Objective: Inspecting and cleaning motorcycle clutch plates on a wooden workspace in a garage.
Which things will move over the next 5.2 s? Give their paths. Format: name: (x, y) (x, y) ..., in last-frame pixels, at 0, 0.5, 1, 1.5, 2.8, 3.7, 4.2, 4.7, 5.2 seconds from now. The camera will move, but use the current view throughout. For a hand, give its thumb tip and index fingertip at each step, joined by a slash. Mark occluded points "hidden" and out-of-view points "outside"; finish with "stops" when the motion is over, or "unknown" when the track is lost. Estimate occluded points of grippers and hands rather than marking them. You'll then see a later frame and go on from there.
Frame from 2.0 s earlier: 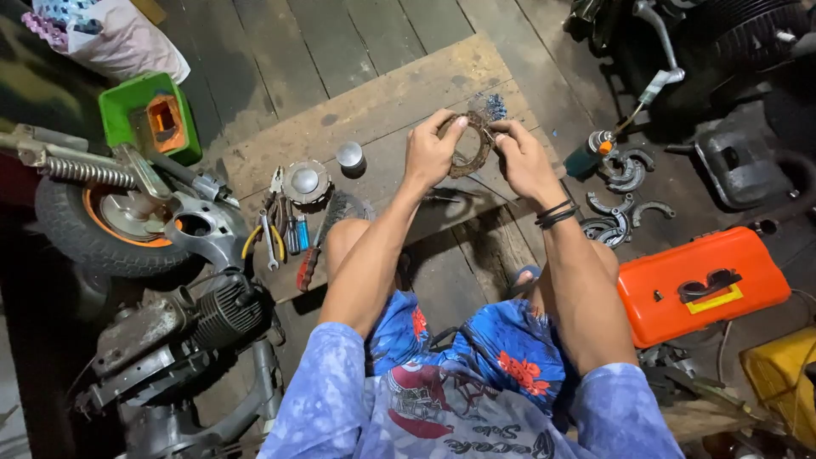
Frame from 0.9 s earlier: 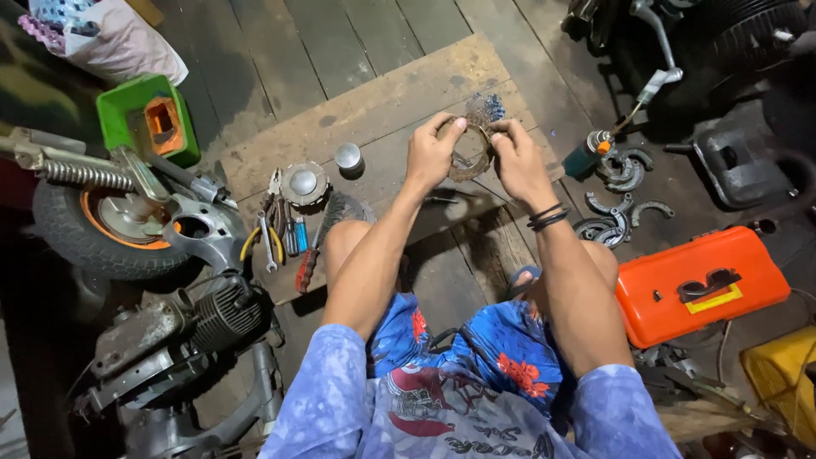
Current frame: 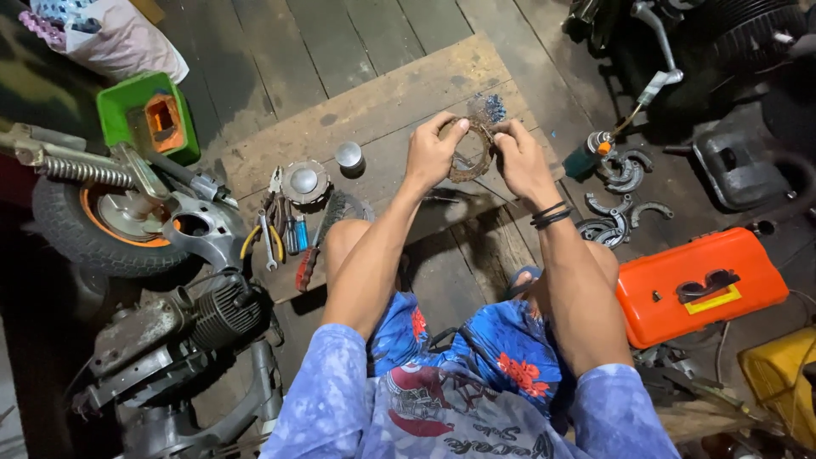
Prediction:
rusty ring-shaped clutch plate: (464, 148) (465, 147) (461, 136) (461, 134) (462, 145) (458, 134) stops
left hand: (466, 123)/(467, 124) (464, 119)/(465, 123) (451, 111)/(456, 117) (448, 108)/(453, 114) (465, 121)/(465, 123) (444, 109)/(452, 115) (450, 110)/(455, 116) (451, 110)/(454, 115) (444, 111)/(448, 115)
right hand: (497, 134)/(489, 127) (502, 137)/(491, 126) (497, 137)/(486, 121) (500, 141)/(486, 126) (500, 139)/(499, 152) (494, 140)/(482, 127) (494, 132)/(485, 129) (495, 133)/(486, 134) (503, 134)/(484, 126)

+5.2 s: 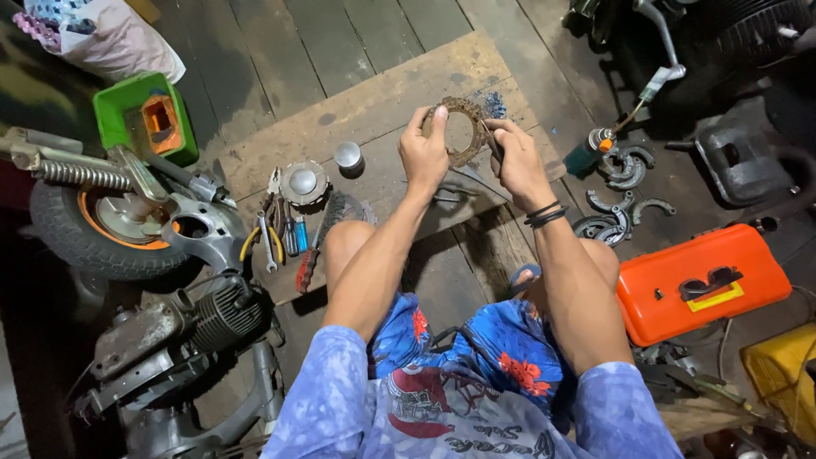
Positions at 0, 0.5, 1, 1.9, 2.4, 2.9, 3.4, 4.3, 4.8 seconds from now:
rusty ring-shaped clutch plate: (455, 131) (460, 133) (464, 140) (460, 134) (464, 137) (462, 138) (466, 140) stops
left hand: (442, 109)/(446, 113) (442, 113)/(449, 118) (454, 115)/(458, 120) (446, 112)/(453, 119) (447, 113)/(454, 119) (451, 113)/(454, 118) (451, 115)/(456, 122) (456, 114)/(460, 122) (459, 117)/(462, 125)

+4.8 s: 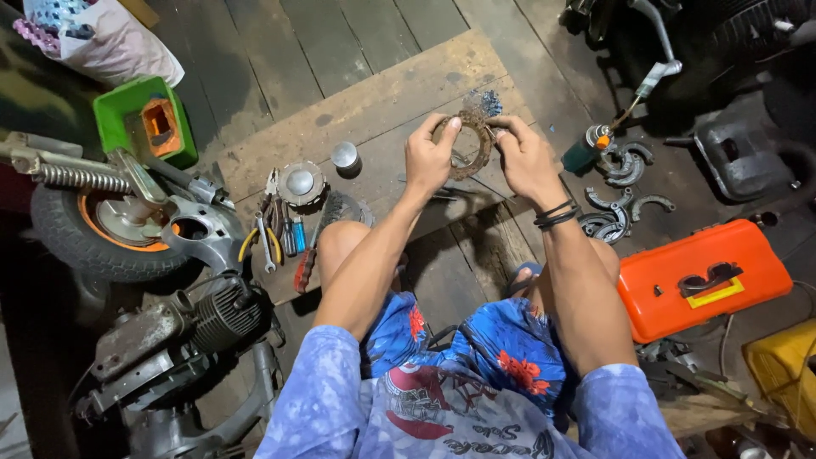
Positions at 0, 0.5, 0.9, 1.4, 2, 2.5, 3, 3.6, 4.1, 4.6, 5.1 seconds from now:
rusty ring-shaped clutch plate: (464, 144) (465, 148) (463, 146) (464, 150) (464, 155) (465, 154) (461, 150) (460, 152) (454, 156) (456, 150) (445, 140)
left hand: (456, 117)/(459, 125) (464, 121)/(465, 126) (461, 119)/(460, 125) (462, 121)/(461, 125) (470, 134)/(470, 130) (471, 137)/(464, 128) (469, 131)/(459, 119) (469, 135)/(462, 121) (465, 137)/(459, 123) (460, 131)/(447, 121) (438, 110)/(436, 110)
right hand: (500, 132)/(486, 116) (505, 132)/(492, 117) (498, 134)/(485, 119) (497, 135)/(488, 128) (498, 136)/(485, 131) (502, 137)/(491, 136) (496, 140)/(484, 136) (498, 141)/(484, 138) (493, 146)/(481, 148) (494, 143)/(483, 138) (489, 143)/(475, 129)

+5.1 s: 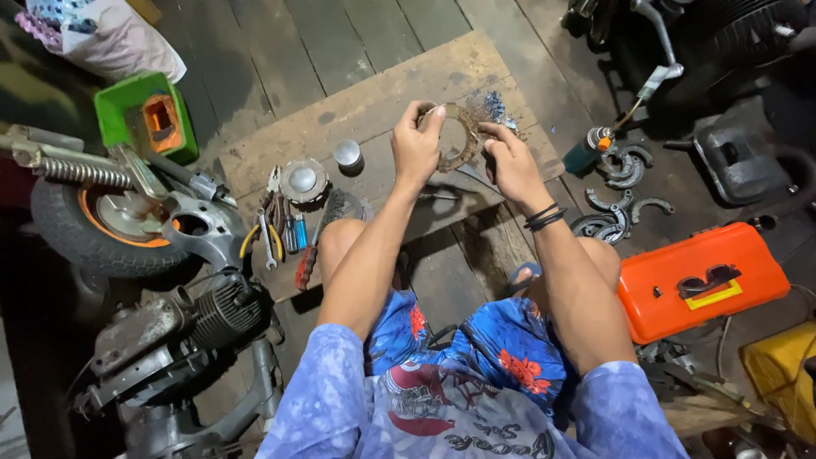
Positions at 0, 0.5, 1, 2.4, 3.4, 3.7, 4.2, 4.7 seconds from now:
rusty ring-shaped clutch plate: (447, 138) (449, 136) (444, 134) (443, 135) (366, 126) stops
small scraping knife: (483, 148) (479, 141) (476, 144) (472, 137) (413, 204) (401, 211) (447, 195) (447, 195)
dark flat metal file: (451, 189) (451, 189) (451, 189) (451, 189) (451, 189) (451, 189) (435, 176) (430, 143)
left hand: (441, 108)/(438, 108) (442, 109)/(439, 110) (432, 107)/(432, 111) (427, 111)/(424, 117) (366, 137)/(356, 138) (352, 141)/(343, 139) (353, 132)/(346, 130) (356, 136)/(343, 129)
right hand: (491, 141)/(477, 127) (486, 139)/(476, 130) (483, 145)/(472, 133) (475, 140)/(472, 138) (419, 209)/(420, 196) (402, 208)/(400, 193) (436, 174)/(437, 165) (438, 152)/(442, 144)

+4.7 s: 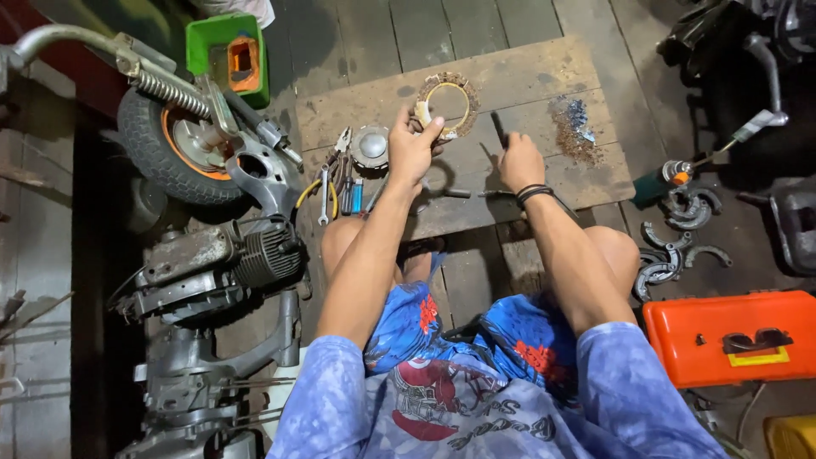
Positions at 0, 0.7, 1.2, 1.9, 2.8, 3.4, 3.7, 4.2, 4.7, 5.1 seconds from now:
rusty ring-shaped clutch plate: (447, 105) (529, 112) (564, 133) (561, 121) (551, 113) (545, 114) stops
dark flat metal file: (504, 140) (582, 139) (624, 137) (606, 135) (589, 142) (580, 146) stops
left hand: (440, 116)/(428, 107) (526, 125)/(511, 119) (553, 113)/(549, 103) (547, 93)/(548, 105) (536, 90)/(537, 101) (530, 93)/(532, 104) (528, 94)/(529, 106) stops
right hand: (506, 152)/(511, 145) (551, 130)/(558, 129) (597, 135)/(593, 149) (600, 138)/(590, 134) (579, 156)/(582, 146) (569, 164)/(570, 152) (566, 170)/(566, 153) (564, 168)/(564, 155) (566, 161)/(566, 151) (562, 161)/(564, 150)

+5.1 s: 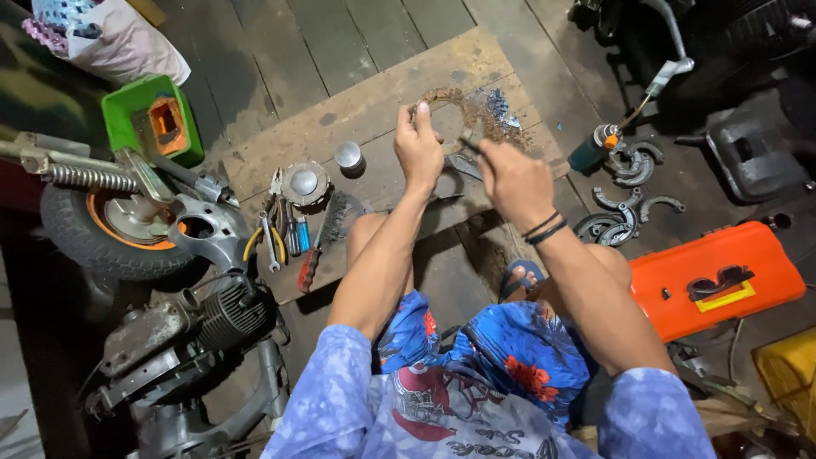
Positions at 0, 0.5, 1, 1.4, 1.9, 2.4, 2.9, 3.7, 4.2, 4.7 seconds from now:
rusty ring-shaped clutch plate: (442, 120) (442, 122) (439, 121) (439, 118) (438, 120) (455, 120) (463, 130) (464, 140) (460, 144) (458, 144)
dark flat metal file: (478, 149) (474, 149) (484, 139) (475, 154) (473, 160) (495, 154) (492, 148) (489, 151) (487, 151) (481, 146)
left hand: (420, 106)/(428, 113) (417, 108)/(428, 116) (413, 108)/(424, 114) (414, 105)/(425, 115) (412, 108)/(422, 117) (428, 113)/(435, 112) (439, 117)/(447, 123) (453, 112)/(457, 117) stops
right hand: (476, 160)/(475, 149) (477, 162)/(476, 148) (483, 150)/(482, 136) (478, 163)/(476, 151) (477, 169)/(473, 156) (495, 141)/(491, 140) (490, 143)/(488, 131) (494, 138)/(482, 131) (486, 145)/(478, 141) (482, 140)/(476, 144)

